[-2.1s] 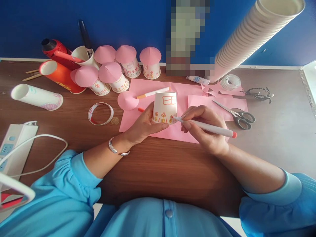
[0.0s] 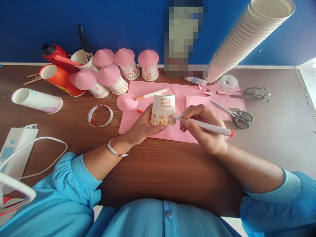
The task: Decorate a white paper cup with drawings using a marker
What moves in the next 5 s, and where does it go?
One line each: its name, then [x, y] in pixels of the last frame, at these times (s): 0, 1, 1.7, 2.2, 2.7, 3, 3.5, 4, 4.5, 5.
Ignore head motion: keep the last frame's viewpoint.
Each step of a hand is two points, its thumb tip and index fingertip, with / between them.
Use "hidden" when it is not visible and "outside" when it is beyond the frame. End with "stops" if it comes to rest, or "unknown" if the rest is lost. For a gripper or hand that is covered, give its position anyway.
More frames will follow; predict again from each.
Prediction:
white marker with red end: [204, 126] [203, 126] [203, 127] [206, 126] [203, 128] [203, 128] [202, 128] [201, 129] [201, 128] [199, 112]
right hand: [182, 120]/[184, 121] [181, 120]/[184, 122] [180, 122]/[182, 124] [184, 119]/[187, 122] [181, 123]/[182, 124] [181, 123]/[183, 124] [180, 123]/[181, 125] [180, 123]/[181, 125] [180, 123]/[181, 125] [170, 133]/[185, 98]

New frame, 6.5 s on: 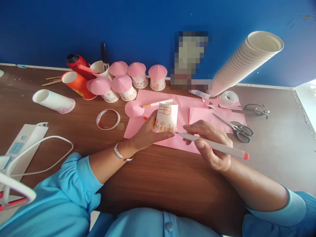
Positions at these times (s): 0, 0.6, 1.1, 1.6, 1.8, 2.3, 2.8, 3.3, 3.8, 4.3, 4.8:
white marker with red end: [212, 145] [202, 147] [200, 146] stops
right hand: [193, 143]/[182, 131] [184, 140]/[185, 141] [182, 139]/[183, 140] stops

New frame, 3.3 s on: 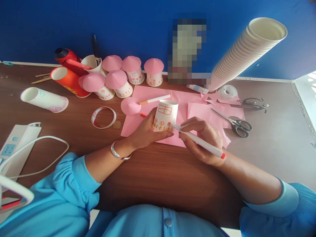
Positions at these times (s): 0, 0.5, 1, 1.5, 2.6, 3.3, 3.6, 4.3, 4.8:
white marker with red end: [198, 141] [198, 140] [199, 140] [198, 140] [206, 121] [191, 122] [213, 137] [202, 142] [200, 143]
right hand: [180, 134]/[181, 134] [181, 134]/[182, 134] [181, 133]/[182, 134] [181, 134]/[182, 134] [181, 132]/[192, 110] [168, 140]/[180, 110] [202, 143]/[187, 120] [183, 136]/[186, 138] [181, 136]/[184, 138]

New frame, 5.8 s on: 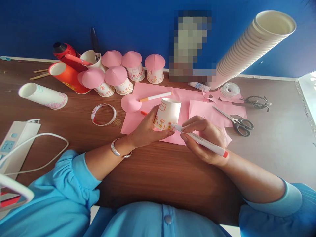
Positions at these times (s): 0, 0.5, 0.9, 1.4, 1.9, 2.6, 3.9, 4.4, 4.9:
white marker with red end: [200, 140] [200, 140] [201, 140] [201, 139] [201, 139] [201, 140] [204, 139] [207, 136] [200, 141]
right hand: [180, 134]/[182, 136] [182, 134]/[183, 136] [181, 133]/[183, 135] [183, 132]/[185, 135] [183, 131]/[185, 134] [183, 132]/[185, 136] [186, 131]/[189, 134] [187, 132]/[191, 128] [182, 137]/[182, 136]

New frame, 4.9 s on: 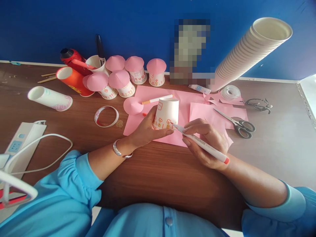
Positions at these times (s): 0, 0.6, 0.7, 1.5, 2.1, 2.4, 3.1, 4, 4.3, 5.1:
white paper cup with window and flower drawings: [167, 114] [167, 111] [167, 111] [170, 120] [166, 115] [167, 115] [169, 117] stops
white marker with red end: [200, 143] [205, 126] [201, 120] [190, 123] [204, 147] [201, 148] [198, 149] stops
left hand: [176, 133]/[169, 110] [171, 127]/[170, 108] [171, 127]/[173, 110] [180, 138]/[173, 115] [175, 131]/[170, 111] [176, 131]/[171, 111] [178, 133]/[171, 113] stops
right hand: [183, 139]/[183, 138] [187, 128]/[190, 115] [175, 133]/[189, 113] [170, 137]/[179, 114] [189, 139]/[188, 138] [187, 141]/[187, 142] [184, 140]/[183, 144] [182, 140]/[182, 143] [184, 139]/[182, 142] [185, 137]/[184, 141]

